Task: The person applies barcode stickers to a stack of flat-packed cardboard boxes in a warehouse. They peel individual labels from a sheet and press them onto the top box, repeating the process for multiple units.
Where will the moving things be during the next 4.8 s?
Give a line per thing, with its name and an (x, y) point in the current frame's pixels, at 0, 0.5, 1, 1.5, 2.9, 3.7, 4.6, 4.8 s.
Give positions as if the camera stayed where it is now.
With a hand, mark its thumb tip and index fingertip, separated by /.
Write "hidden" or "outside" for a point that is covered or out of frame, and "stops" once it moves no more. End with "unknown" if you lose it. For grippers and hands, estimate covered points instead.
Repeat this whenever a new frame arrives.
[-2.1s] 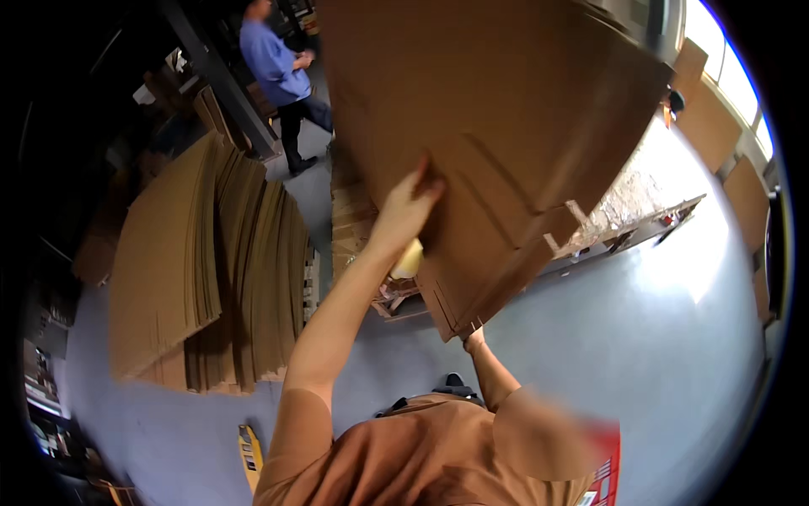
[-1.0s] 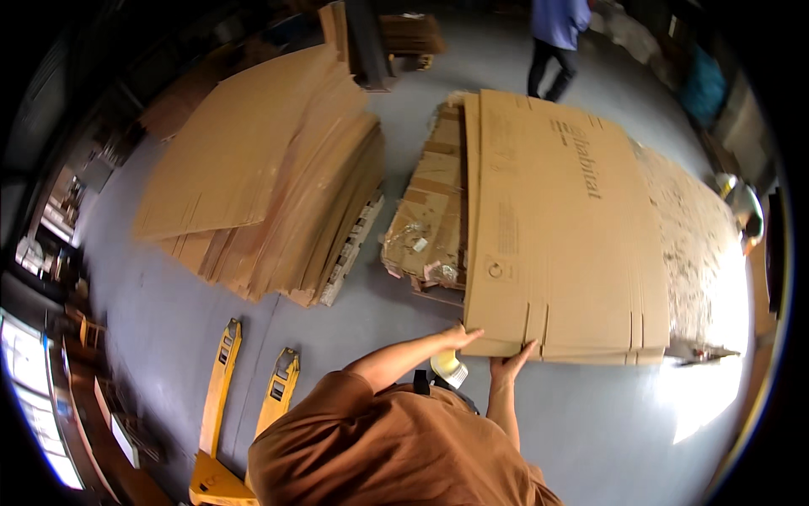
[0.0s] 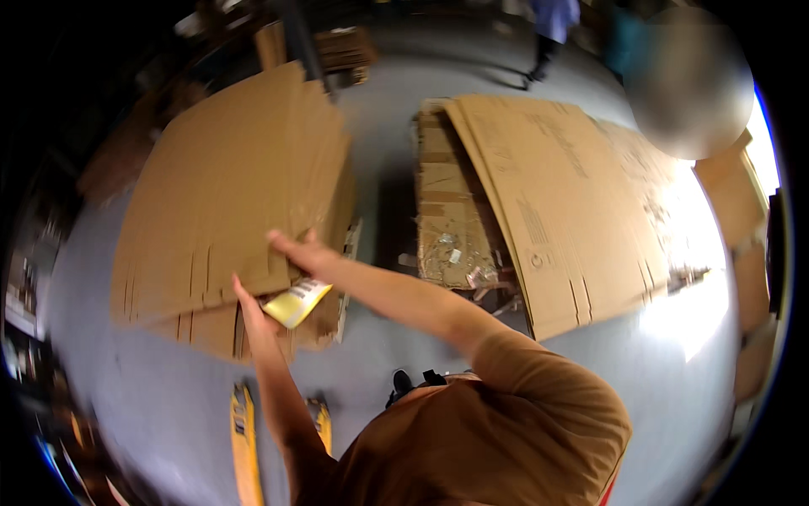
bundle of flat cardboard boxes: (209, 196) (243, 211) (289, 232) (323, 251) (395, 42) (583, 201) (529, 185) (529, 185)
bundle of flat cardboard boxes: hidden hidden hidden hidden (284, 244) (284, 244) (168, 280) (167, 277)
narrow yellow barcode label strip: (296, 302) (368, 317) (291, 386) hidden (422, 255) (403, 345) (254, 377) (251, 377)
left hand: (230, 273)/(258, 265) (315, 290)/(326, 282) (272, 340)/(284, 330) (269, 328)/(277, 321) (421, 136)/(403, 125) (401, 304)/(398, 312) (202, 344)/(227, 344) (205, 341)/(229, 346)
right hand: (272, 236)/(315, 231) (335, 247)/(364, 225) (415, 305)/(432, 265) (480, 262)/(474, 243) (476, 284)/(457, 279) (511, 311)/(501, 301) (234, 316)/(239, 328) (227, 319)/(234, 325)

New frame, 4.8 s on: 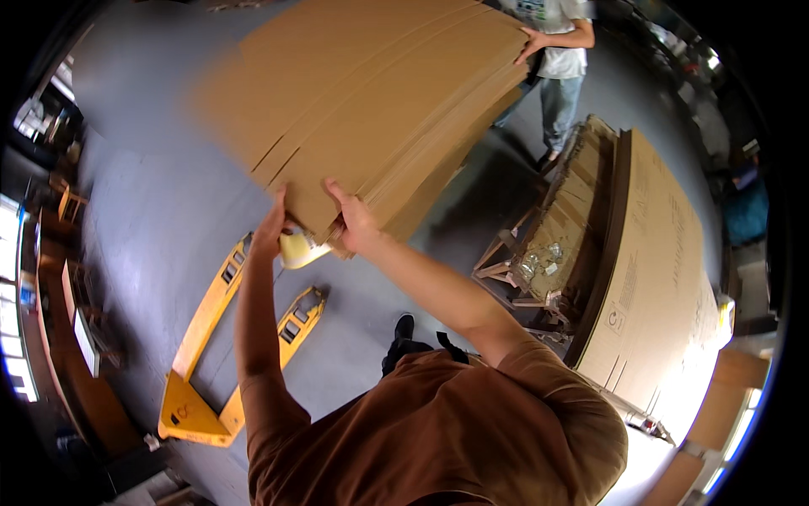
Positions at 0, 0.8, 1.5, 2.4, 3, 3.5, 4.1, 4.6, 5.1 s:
bundle of flat cardboard boxes: (354, 101) (400, 96) (481, 120) (667, 283) (656, 278) stops
narrow yellow barcode label strip: (303, 250) (385, 285) (409, 265) (609, 288) (542, 290) (499, 281) (509, 347) (459, 368) (455, 399)
left hand: (280, 186)/(299, 204) (353, 202)/(375, 213) (398, 205)/(414, 206) (617, 356)/(622, 338) (583, 235)/(566, 255) (537, 189)/(542, 226) (554, 321)/(551, 315) (499, 362)/(496, 354) (485, 377)/(476, 366)
right hand: (329, 181)/(326, 189) (436, 214)/(432, 203) (540, 307)/(525, 294) (541, 282)/(528, 265) (522, 311)/(517, 308) (492, 290)/(501, 273) (516, 337)/(525, 330) (409, 492)/(400, 482) (405, 501)/(400, 497)

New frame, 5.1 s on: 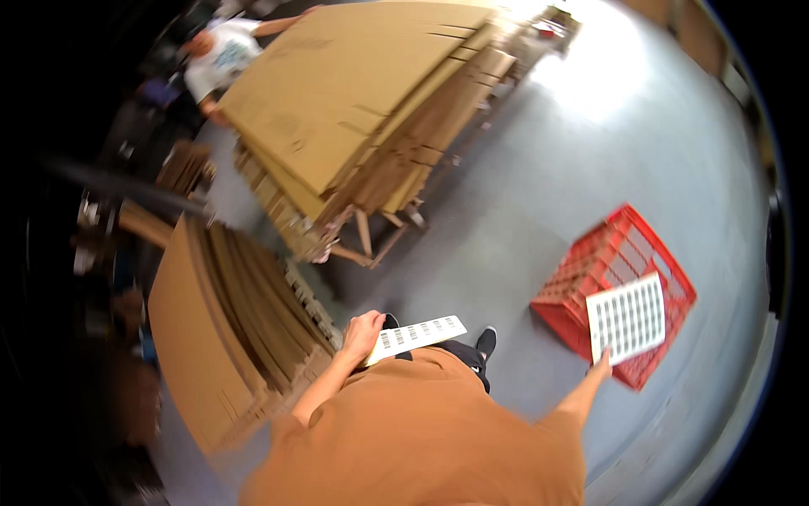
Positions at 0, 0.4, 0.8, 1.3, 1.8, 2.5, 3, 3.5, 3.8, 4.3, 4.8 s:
narrow yellow barcode label strip: (411, 338) (398, 330) (319, 307) (260, 260) (240, 201) (233, 159) (235, 139) (246, 103) (249, 89) (264, 57) (249, 59)
full sheet of barcode labels: (626, 319) (600, 337) (458, 317) (377, 267) (298, 226) (266, 174) (241, 156) stops
left hand: (383, 314)/(380, 319) (376, 307)/(375, 313) (309, 283)/(310, 288) (256, 240)/(256, 245) (244, 184)/(247, 185) (239, 146)/(240, 147) (242, 127)/(243, 128) (252, 94)/(255, 95) (256, 78)/(260, 80) (273, 46)/(276, 48) (251, 57)/(253, 58)
right hand: (608, 344)/(606, 347) (589, 358)/(590, 359) (490, 338)/(496, 338) (409, 302)/(421, 302) (306, 276)/(320, 270) (279, 201)/(287, 208) (267, 158)/(279, 167) (273, 177)/(281, 182) (278, 184)/(286, 191) (257, 189)/(263, 197) (243, 63)/(244, 60)

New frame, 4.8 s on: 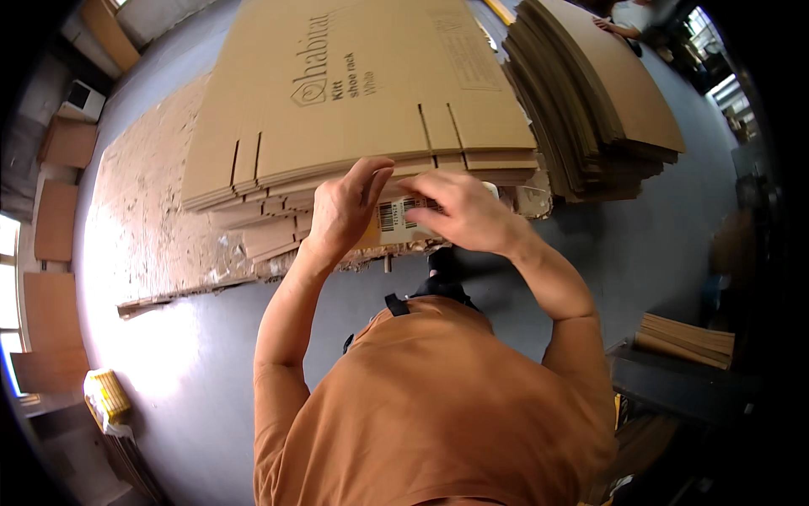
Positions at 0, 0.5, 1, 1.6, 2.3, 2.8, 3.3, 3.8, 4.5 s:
narrow yellow barcode label strip: (398, 218) (459, 133) (427, 133) (429, 129) (344, 201) (354, 196) (347, 187) (348, 175) (386, 142)
small white barcode sticker: hidden (454, 114) (426, 47) (423, 46) (162, 135) stops
small white barcode sticker: hidden hidden (437, 66) (437, 67) (385, 119) (374, 120) (366, 116) hidden hidden
left hand: (383, 173)/(383, 166) (417, 102)/(413, 110) (422, 97)/(414, 89) (430, 97)/(421, 79) (360, 167)/(358, 151) (375, 152)/(369, 126) (351, 151)/(352, 128) (381, 144)/(385, 124) (393, 117)/(396, 102)
right hand: (420, 205)/(412, 184) (458, 122)/(457, 116) (423, 62)/(423, 63) (421, 58)/(429, 43) (399, 115)/(413, 97) (388, 118)/(404, 97) (388, 195)/(389, 178) (400, 166)/(398, 157) (439, 59)/(438, 66)

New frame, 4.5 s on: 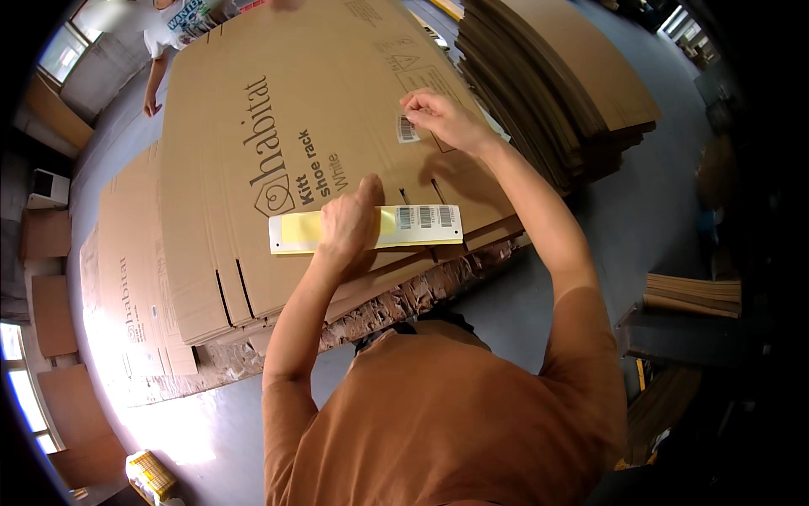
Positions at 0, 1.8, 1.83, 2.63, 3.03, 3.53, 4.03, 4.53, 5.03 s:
narrow yellow barcode label strip: (369, 229) (316, 318) (315, 319) (314, 327) (332, 336) (400, 260) (362, 210) (364, 192) (344, 239)
small white barcode sticker: (407, 129) (388, 135) (388, 135) (388, 135) (388, 135) hidden hidden hidden hidden
small white barcode sticker: hidden (378, 219) (374, 224) (362, 232) (362, 232) hidden hidden hidden hidden
small white barcode sticker: hidden hidden hidden hidden hidden (451, 249) (408, 123) (392, 126) (381, 139)
small white barcode sticker: hidden hidden hidden hidden hidden hidden (428, 125) (411, 127) (395, 114)
left hand: (370, 198)/(369, 178) (365, 262)/(356, 266) (364, 263)/(355, 265) (355, 255)/(344, 251) (377, 256)/(376, 240) (400, 213)/(402, 201) (390, 187)/(384, 181) (407, 172)/(396, 144) (397, 217)/(389, 193)
right hand: (408, 119)/(408, 126) (396, 204)/(396, 199) (391, 210)/(393, 205) (402, 247)/(408, 224) (414, 285)/(411, 267) (436, 233)/(437, 223) (400, 116)/(401, 117) (384, 129)/(388, 128) (401, 109)/(409, 76)

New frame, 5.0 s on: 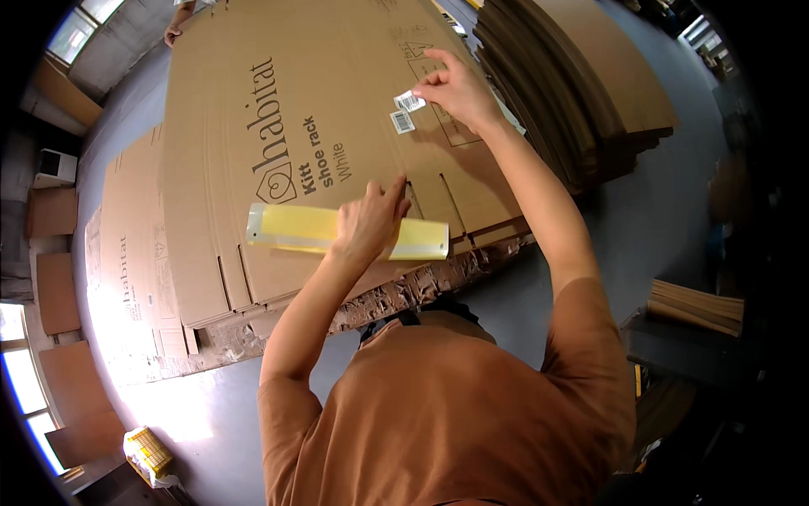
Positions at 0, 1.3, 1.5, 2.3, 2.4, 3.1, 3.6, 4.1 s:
narrow yellow barcode label strip: (349, 231) (377, 314) (489, 242) (547, 181) stops
full sheet of barcode labels: (507, 117) (507, 117) (507, 117) (507, 117) (507, 117) (580, 90) (582, 172) (426, 43)
small white barcode sticker: (410, 100) (346, 218) (346, 218) hidden hidden hidden hidden hidden
left hand: (406, 207)/(399, 181) (433, 273)/(423, 255) (497, 292)/(512, 265) (497, 272)/(508, 254) (497, 270)/(510, 253) (529, 193)/(520, 186) (521, 193)/(517, 184) (343, 122)/(351, 114)
right hand: (416, 95)/(425, 61) (453, 301)/(448, 282) (541, 287)/(534, 283) (516, 175)/(527, 177) (506, 156)/(518, 157) (584, 146)/(581, 139) (616, 200)/(659, 189) (495, 86)/(506, 87)

